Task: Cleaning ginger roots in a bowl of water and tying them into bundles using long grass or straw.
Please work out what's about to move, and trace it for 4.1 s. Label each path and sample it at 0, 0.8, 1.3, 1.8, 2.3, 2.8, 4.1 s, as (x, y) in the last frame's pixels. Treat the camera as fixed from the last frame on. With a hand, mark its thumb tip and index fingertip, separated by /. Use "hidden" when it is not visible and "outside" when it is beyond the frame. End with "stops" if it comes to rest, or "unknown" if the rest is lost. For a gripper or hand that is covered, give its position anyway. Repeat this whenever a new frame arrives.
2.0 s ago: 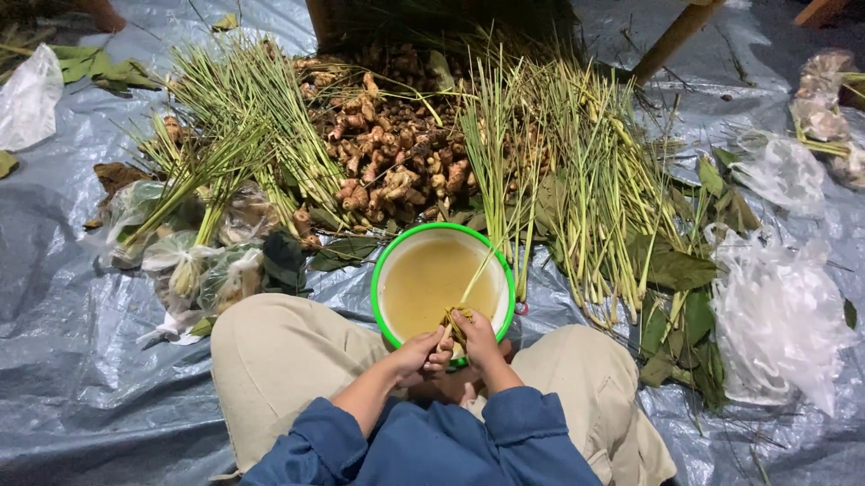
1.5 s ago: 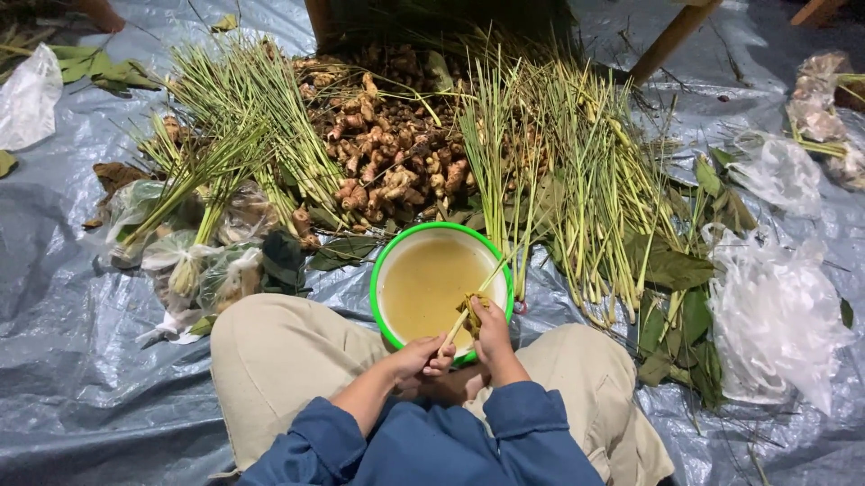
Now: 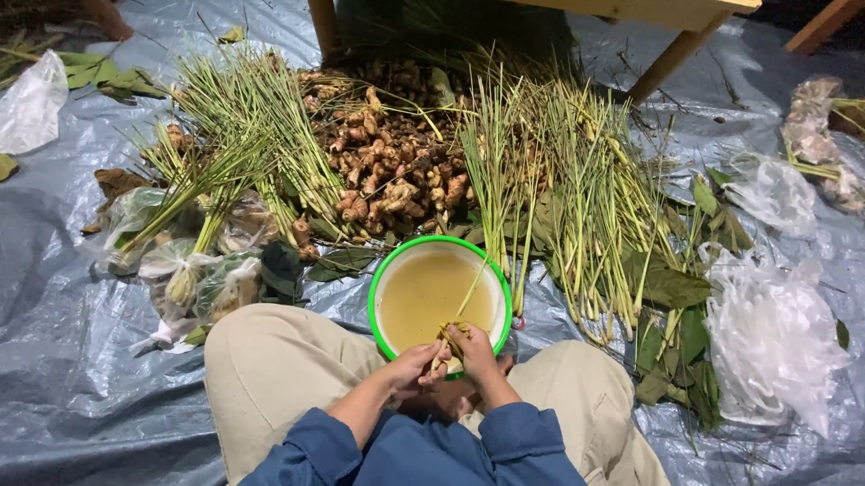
lemongrass stalk: (469, 296) (481, 311) (476, 305) (460, 296) (469, 298) stops
yellow-brown scrubbing cloth: (453, 337) (484, 319) (474, 320) (449, 334) (456, 334) (470, 329) (463, 333)
left hand: (441, 336)/(443, 355) (453, 348)/(449, 364) (452, 352)/(449, 365) (443, 343)/(433, 363) (449, 343)/(441, 367) (452, 351)/(453, 368) (445, 345)/(447, 361)
right hand: (448, 324)/(450, 332) (484, 301)/(480, 303) (477, 306)/(473, 311) (443, 324)/(446, 334) (456, 320)/(455, 329) (470, 314)/(467, 319) (466, 315)/(464, 324)

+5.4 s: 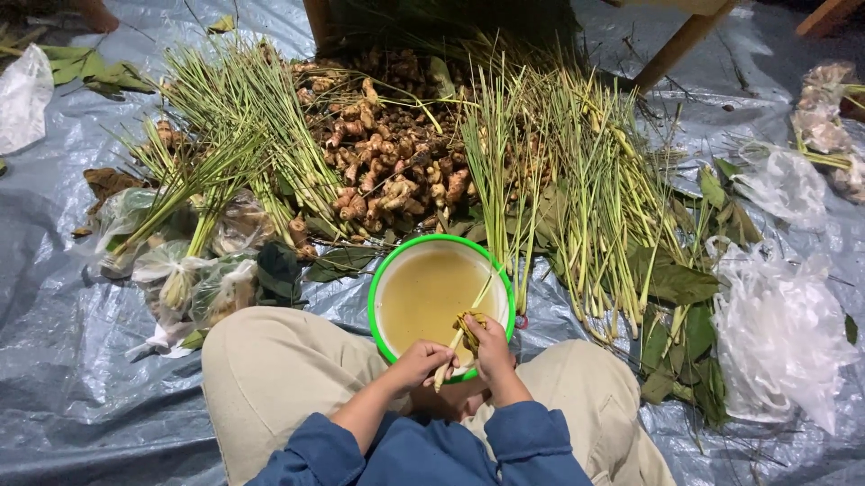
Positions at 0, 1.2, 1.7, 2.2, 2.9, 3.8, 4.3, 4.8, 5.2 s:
lemongrass stalk: (474, 305) (460, 322) (465, 326) (466, 331) (446, 345) (447, 350) (443, 352) (430, 356) (439, 354)
yellow-brown scrubbing cloth: (469, 331) (461, 334) (475, 328) (485, 324) (462, 333) (484, 326) (490, 322) (486, 320) (493, 319)
left hand: (451, 353)/(454, 367) (449, 340)/(443, 361) (451, 344)/(448, 360) (452, 348)/(451, 362) (449, 344)/(442, 359) (451, 349)/(448, 364) (446, 352)/(445, 366) (427, 361)/(427, 373) (439, 356)/(440, 369)
right hand: (469, 314)/(467, 318) (462, 318)/(462, 322) (475, 310)/(474, 317) (486, 307)/(485, 311) (462, 317)/(461, 321) (482, 306)/(482, 310) (490, 304)/(490, 307) stops

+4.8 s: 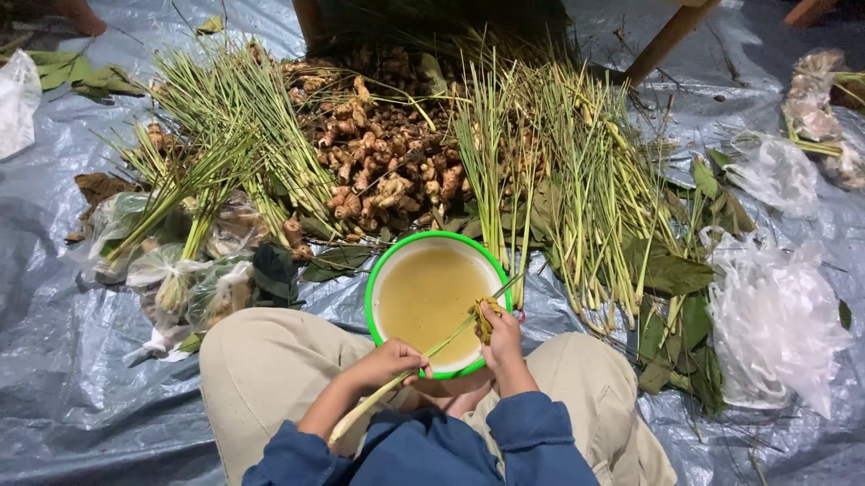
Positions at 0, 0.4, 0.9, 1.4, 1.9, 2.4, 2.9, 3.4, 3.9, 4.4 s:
lemongrass stalk: (428, 355) (437, 353) (434, 354) (432, 358) (427, 360) (423, 365) (423, 365) (424, 364) (418, 349) (425, 331)
yellow-brown scrubbing cloth: (484, 317) (491, 317) (496, 318) (511, 316) (522, 314) (528, 314) (532, 314) (537, 314) (551, 313) (461, 328)
left hand: (426, 360)/(426, 372) (437, 355)/(439, 368) (434, 356)/(434, 369) (433, 361)/(429, 373) (423, 367)/(427, 384) (422, 369)/(423, 386) (419, 369)/(422, 386) (420, 368)/(422, 385) (420, 347)/(421, 363) (425, 331)/(434, 341)
right hand: (483, 301)/(483, 304) (489, 302)/(490, 306) (494, 303)/(496, 307) (512, 301)/(510, 305) (526, 301)/(521, 301) (532, 301)/(527, 301) (537, 301)/(534, 301) (544, 301)/(540, 300) (570, 302)/(564, 309) (480, 309)/(469, 316)

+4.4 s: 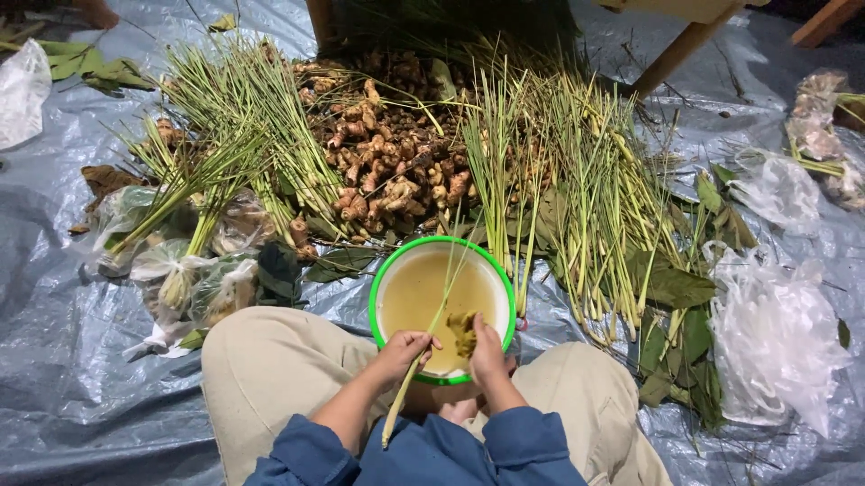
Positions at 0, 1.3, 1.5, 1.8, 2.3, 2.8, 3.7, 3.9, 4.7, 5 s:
lemongrass stalk: (428, 333) (474, 310) (467, 298) (465, 296) (471, 300) (476, 307) (487, 314) (494, 314) (477, 300) (467, 294)
yellow-brown scrubbing cloth: (464, 332) (466, 329) (446, 341) (444, 345) (452, 342) (467, 336) (486, 326) (495, 324) (463, 334) (450, 339)
left hand: (428, 334)/(437, 344) (441, 350)/(439, 370) (437, 346)/(433, 367) (437, 349)/(431, 371) (443, 347)/(436, 370) (446, 353)/(437, 376) (451, 360)/(446, 379) (453, 363)/(443, 385) (446, 348)/(438, 372) (438, 343)/(434, 366)
right hand: (483, 314)/(472, 321) (476, 315)/(472, 318) (448, 327)/(449, 342) (440, 331)/(441, 341) (450, 326)/(449, 336) (467, 318)/(465, 326) (488, 309)/(485, 314) (498, 306)/(496, 308) (468, 314)/(464, 322) (451, 322)/(451, 334)

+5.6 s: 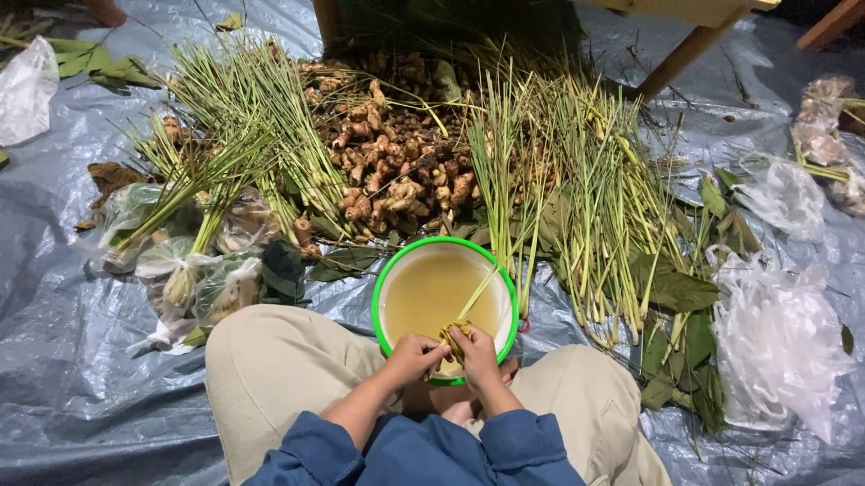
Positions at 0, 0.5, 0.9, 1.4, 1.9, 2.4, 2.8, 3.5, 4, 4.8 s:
lemongrass stalk: (474, 297) (483, 307) (489, 309) (493, 312) (501, 314) (507, 316) (503, 315) (473, 299) (471, 300) (487, 312)
yellow-brown scrubbing cloth: (456, 339) (477, 330) (484, 327) (491, 324) (504, 320) (515, 318) (511, 317) (461, 335) (456, 340) (484, 330)
left hand: (446, 348)/(440, 367) (453, 359)/(440, 380) (454, 363)/(443, 382) (455, 365)/(444, 384) (456, 369)/(444, 387) (458, 373)/(444, 391) (453, 363)/(444, 388) (438, 337)/(446, 358) (437, 340)/(441, 357) (448, 352)/(442, 371)
right hand: (455, 324)/(456, 332) (472, 313)/(474, 323) (479, 308)/(480, 321) (490, 307)/(490, 315) (505, 305)/(504, 310) (521, 303)/(520, 309) (521, 301)/(516, 305) (468, 317)/(461, 324) (442, 329)/(449, 339) (480, 313)/(479, 315)

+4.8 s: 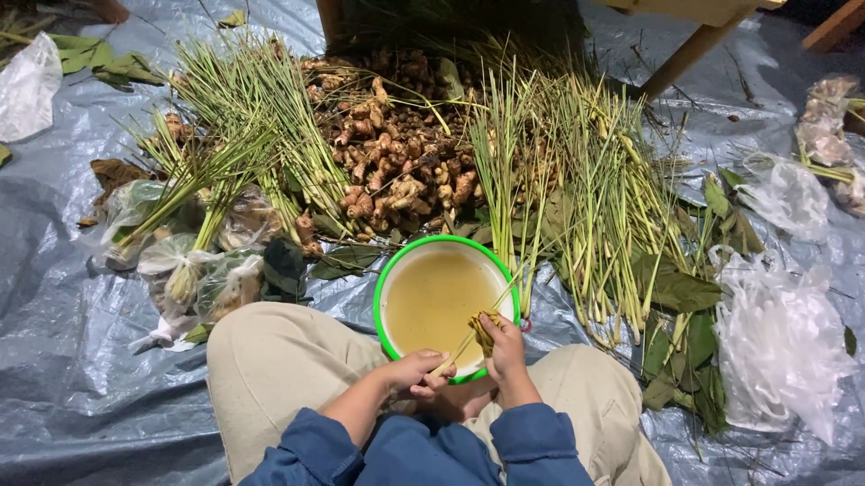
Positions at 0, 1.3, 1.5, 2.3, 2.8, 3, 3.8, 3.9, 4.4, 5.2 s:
lemongrass stalk: (489, 313) (461, 330) (463, 338) (454, 348) (452, 352) (454, 351) (457, 356) (457, 356) (461, 357) (463, 360)
yellow-brown scrubbing cloth: (485, 331) (461, 343) (471, 336) (464, 340) (468, 339) (470, 336) (493, 326) (495, 324) (512, 318) (526, 314)
left hand: (450, 352)/(443, 371) (449, 351)/(448, 368) (451, 358)/(449, 377) (450, 350)/(457, 358) (451, 354)/(452, 362) (451, 356)/(452, 362) (451, 367)/(448, 373) (451, 368)/(449, 374) (453, 370)/(456, 381) (452, 373)/(454, 384)
right hand: (482, 313)/(481, 316) (453, 331)/(454, 334) (464, 324)/(463, 326) (462, 325)/(461, 329) (468, 323)/(467, 329) (468, 321)/(468, 327) (490, 310)/(490, 313) (494, 309)/(494, 312) (513, 307)/(509, 303) (529, 303)/(525, 301)

